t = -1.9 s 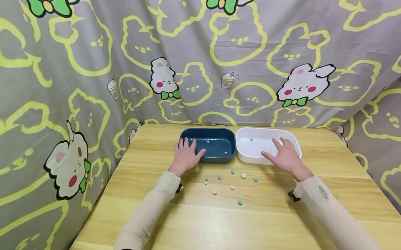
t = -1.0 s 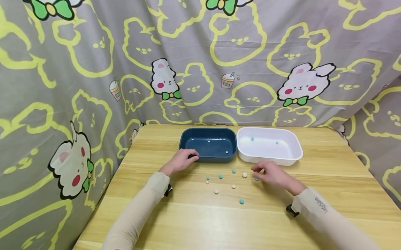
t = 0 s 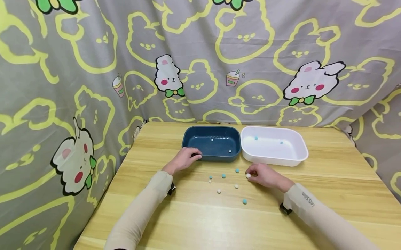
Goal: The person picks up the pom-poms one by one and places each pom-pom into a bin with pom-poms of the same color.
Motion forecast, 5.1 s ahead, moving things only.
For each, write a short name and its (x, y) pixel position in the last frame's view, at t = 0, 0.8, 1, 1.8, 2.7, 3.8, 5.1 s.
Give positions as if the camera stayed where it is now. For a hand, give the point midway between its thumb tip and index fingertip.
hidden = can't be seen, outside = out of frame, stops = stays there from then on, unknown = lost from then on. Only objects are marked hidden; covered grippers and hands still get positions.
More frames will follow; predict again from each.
large white pom-pom: (248, 176) (247, 164) (245, 160) (236, 148) (232, 144) (231, 139) (232, 149)
right hand: (248, 178) (247, 166) (245, 163) (236, 150) (231, 147) (230, 140) (237, 149)

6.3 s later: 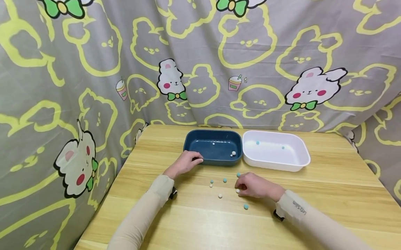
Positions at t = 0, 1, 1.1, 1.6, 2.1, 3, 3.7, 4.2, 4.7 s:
white pom-pom: (237, 191) (238, 189) (238, 188) (237, 178) (238, 172) (239, 165) (239, 160) (238, 153) (236, 149)
right hand: (238, 193) (237, 193) (237, 192) (238, 182) (238, 177) (238, 169) (239, 164) (237, 155) (236, 151)

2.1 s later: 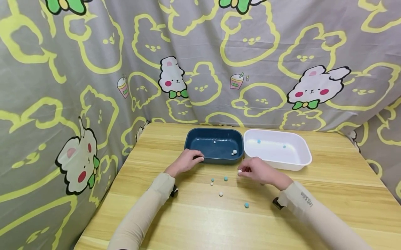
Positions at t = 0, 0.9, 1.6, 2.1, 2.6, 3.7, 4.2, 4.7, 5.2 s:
white pom-pom: (239, 171) (240, 164) (240, 159) (239, 152) (237, 148) (237, 144) hidden hidden hidden
right hand: (239, 176) (239, 168) (240, 162) (238, 154) (237, 150) (237, 146) (237, 145) (229, 177) (222, 196)

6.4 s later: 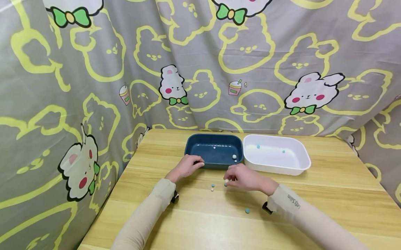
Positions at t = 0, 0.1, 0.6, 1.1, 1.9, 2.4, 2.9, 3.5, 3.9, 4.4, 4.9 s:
white pom-pom: (227, 181) (228, 177) (231, 166) (229, 160) (226, 158) (227, 155) stops
right hand: (226, 184) (227, 180) (230, 170) (229, 162) (224, 160) (226, 158) (225, 157) stops

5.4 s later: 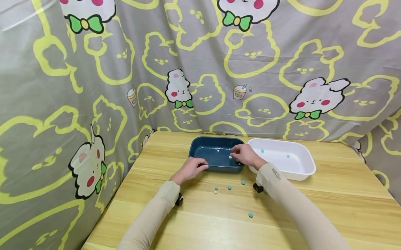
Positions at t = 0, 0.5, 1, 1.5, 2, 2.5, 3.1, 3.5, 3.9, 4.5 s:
white pom-pom: (230, 157) (223, 163) hidden hidden hidden hidden hidden hidden hidden hidden
small white pom-pom: (216, 192) (216, 192) (216, 192) (214, 194) (216, 193) (226, 172) (227, 163) (228, 159) stops
right hand: (231, 154) (228, 160) (216, 193) (216, 196) (217, 196) (224, 174) (226, 164) (227, 161) stops

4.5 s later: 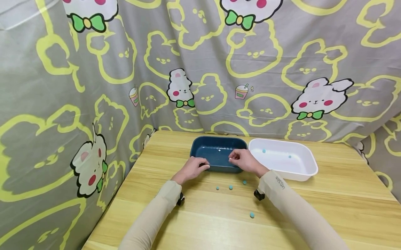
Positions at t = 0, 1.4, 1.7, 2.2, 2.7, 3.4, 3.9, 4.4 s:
left hand: (210, 168) (210, 168) (210, 168) (210, 168) (210, 167) (221, 182) (220, 192) (220, 192)
right hand: (229, 161) (230, 158) (230, 155) (229, 152) (241, 154) (291, 172) (294, 178) (293, 178)

